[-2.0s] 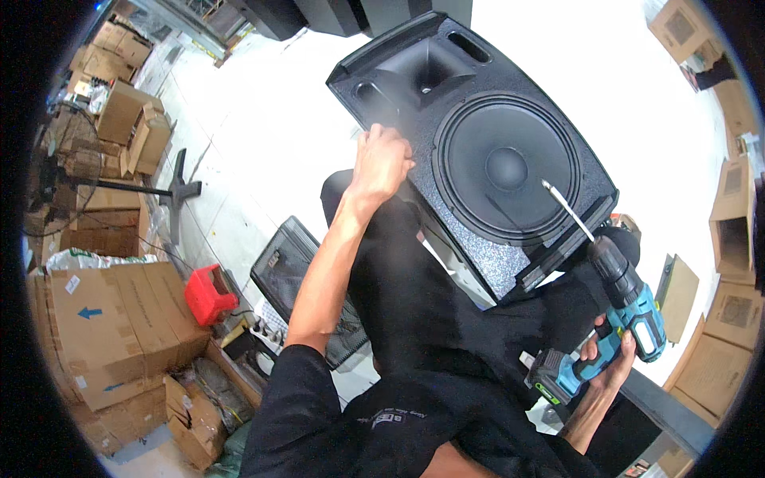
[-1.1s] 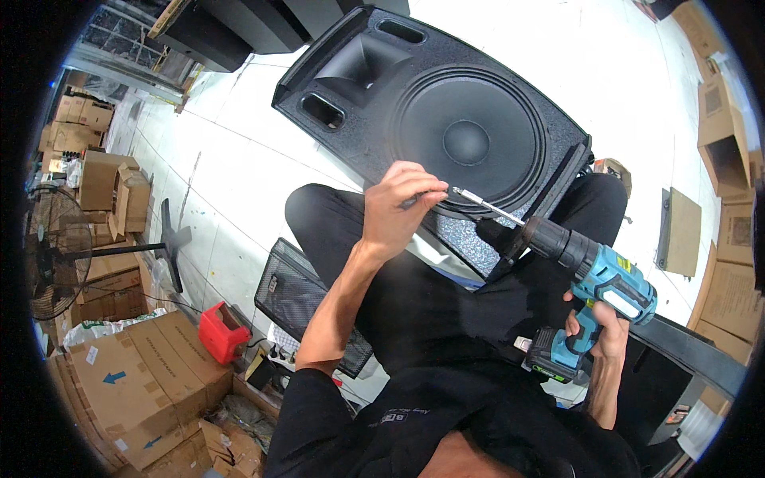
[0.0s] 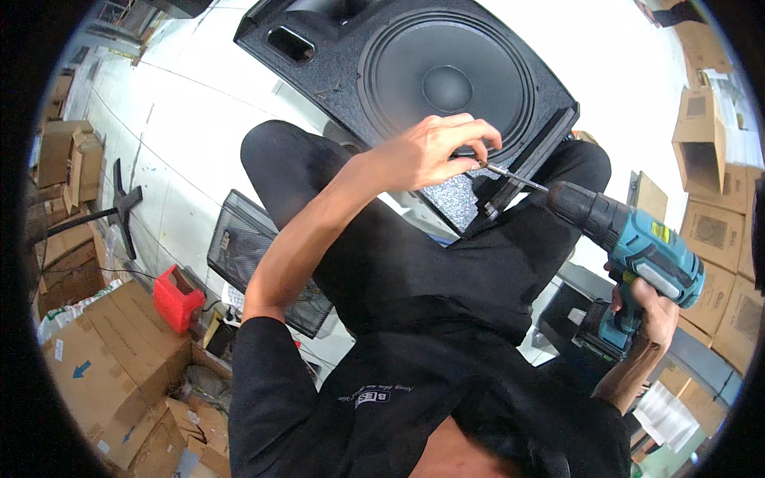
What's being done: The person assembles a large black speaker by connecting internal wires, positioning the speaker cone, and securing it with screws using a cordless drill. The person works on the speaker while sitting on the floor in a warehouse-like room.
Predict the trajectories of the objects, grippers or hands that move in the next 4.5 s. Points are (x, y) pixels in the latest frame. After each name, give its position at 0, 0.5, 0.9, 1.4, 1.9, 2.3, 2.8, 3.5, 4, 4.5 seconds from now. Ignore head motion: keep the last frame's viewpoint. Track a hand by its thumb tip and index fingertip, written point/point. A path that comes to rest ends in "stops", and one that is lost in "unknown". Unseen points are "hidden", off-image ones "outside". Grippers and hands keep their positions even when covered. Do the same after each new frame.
teal and black cordless drill: (641, 256) (633, 170) (624, 154) (615, 159) (614, 147) (648, 163) (646, 161) (634, 148) (648, 128) (640, 239)
left hand: (473, 166)/(490, 149) (462, 162)/(472, 155) (452, 158)/(471, 154) (445, 159)/(471, 157) (551, 104)/(552, 50) (630, 192)/(665, 134) (625, 193)/(654, 137) (617, 195)/(636, 128) (377, 50)/(378, 30) (313, 96)/(302, 90)
right hand: (634, 281)/(626, 257) (608, 203)/(617, 181) (597, 192)/(606, 165) (590, 198)/(602, 165) (594, 196)/(604, 166) (612, 201)/(619, 165) (610, 197)/(614, 154) (604, 193)/(601, 131) (662, 188)/(656, 158) (649, 249)/(622, 226)

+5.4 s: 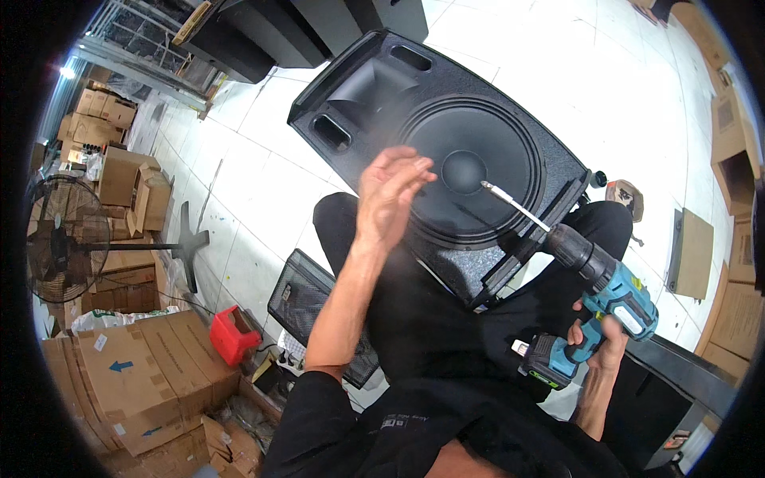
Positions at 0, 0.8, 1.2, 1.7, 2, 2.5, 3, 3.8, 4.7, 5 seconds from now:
teal and black cordless drill: (607, 299) (608, 300) (626, 285) (584, 18) outside (480, 7) (479, 8) (479, 11) (487, 16) outside
small dark screw: hidden (465, 182) (465, 174) (465, 77) (463, 89) (462, 95) (463, 96) hidden hidden hidden
left hand: (414, 163)/(416, 153) (454, 181)/(465, 178) (455, 174)/(459, 163) (464, 80)/(468, 64) (455, 94)/(460, 84) (454, 98)/(458, 90) (451, 99)/(456, 90) (464, 30)/outside (477, 51)/(447, 5) (385, 33)/(383, 30)
right hand: (608, 319)/(592, 291) (602, 318)/(586, 288) (623, 315)/(608, 276) (576, 45)/(593, 42) (470, 14)/(482, 27) (469, 16)/(484, 25) (469, 24)/(481, 34) (465, 34)/(468, 32) (485, 50)/(489, 26) (532, 18)/outside

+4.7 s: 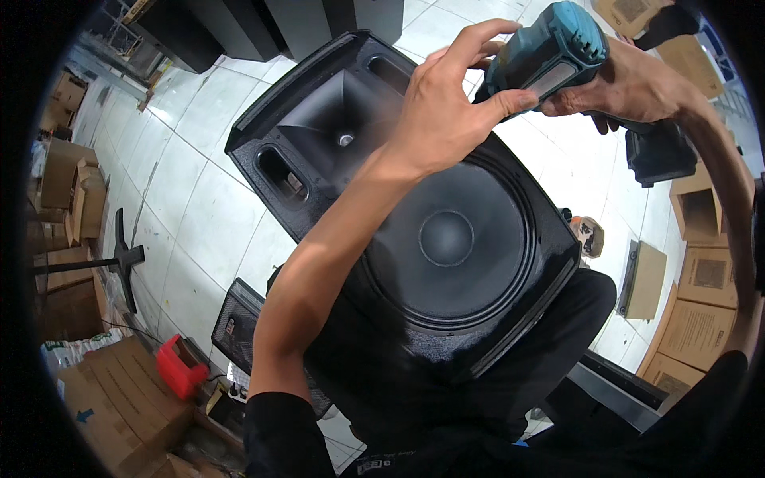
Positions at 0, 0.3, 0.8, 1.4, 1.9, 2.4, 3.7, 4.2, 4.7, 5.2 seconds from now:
teal and black cordless drill: (559, 66) (620, 53) (635, 329) (597, 325) (597, 327) (595, 327) (594, 329) (669, 309) (674, 184) (654, 162)
small dark screw: hidden hidden hidden hidden hidden hidden (550, 246) (581, 208) (537, 171) (526, 167)
left hand: (535, 113)/(510, 29) (393, 42)/(385, 34) (325, 202)/(319, 191) (302, 235)/(297, 230) (300, 224)/(297, 223) (514, 217)/(512, 212) (535, 237)/(538, 232) (548, 196)/(559, 190) (515, 165)/(523, 152) (509, 165)/(514, 155)
right hand: (544, 114)/(542, 70) (625, 102)/(612, 58) (650, 332)/(627, 311) (607, 333)/(590, 313) (604, 334)/(585, 318) (603, 339)/(574, 331) (601, 337)/(576, 326) (675, 324)/(650, 298) (661, 203)/(653, 187) (643, 193)/(624, 174)

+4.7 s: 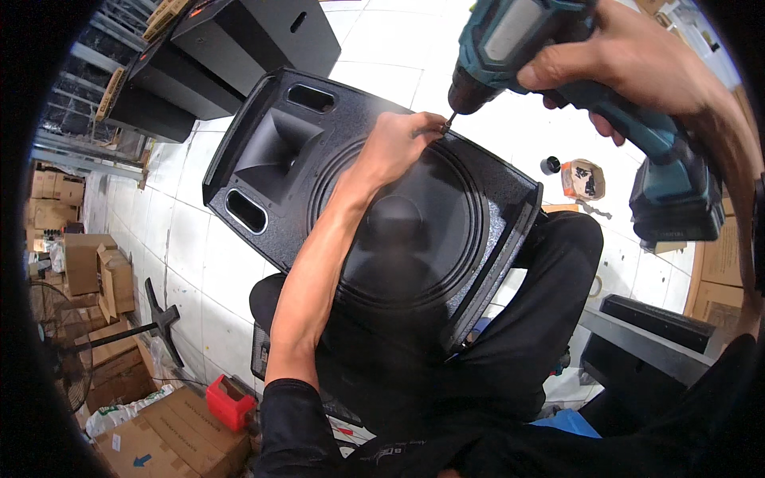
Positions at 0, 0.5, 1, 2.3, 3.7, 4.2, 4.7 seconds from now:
teal and black cordless drill: (550, 60) (514, 52) (507, 53) (485, 40) (489, 13) (629, 266) (595, 292)
small dark screw: (445, 130) (442, 131) (442, 131) (429, 137) hidden hidden hidden
left hand: (434, 134)/(440, 119) (434, 136)/(439, 125) (434, 138)/(438, 127) (492, 28)/outside (334, 113)/(325, 81) (284, 242)/(280, 236) (291, 255)/(278, 258)
right hand: (529, 89)/(537, 81) (501, 92)/(499, 87) (494, 74)/(496, 74) (490, 79)/(488, 66) (510, 53)/(504, 41) (646, 278)/(611, 266) (614, 298)/(581, 297)

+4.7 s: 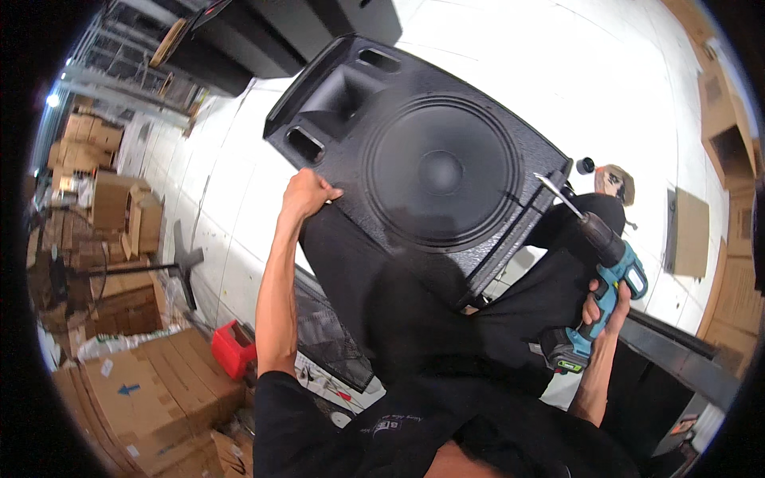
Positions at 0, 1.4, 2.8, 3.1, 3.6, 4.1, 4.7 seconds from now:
teal and black cordless drill: (612, 272) (602, 275) (613, 120) (610, 120) (610, 123) (603, 120) (608, 105)
small dark screw: hidden (505, 185) (525, 148) (523, 151) (523, 151) hidden hidden
left hand: (338, 194)/(324, 196) (497, 178)/(502, 182) (514, 152)/(519, 142) (511, 155)/(518, 145) (510, 155)/(518, 147) (596, 51)/outside (609, 96)/(610, 55)
right hand: (629, 281)/(598, 276) (613, 282)/(586, 278) (603, 120)/(618, 129) (601, 119)/(609, 114) (598, 115)/(601, 113) (588, 123)/(583, 121) (589, 130)/(596, 135)

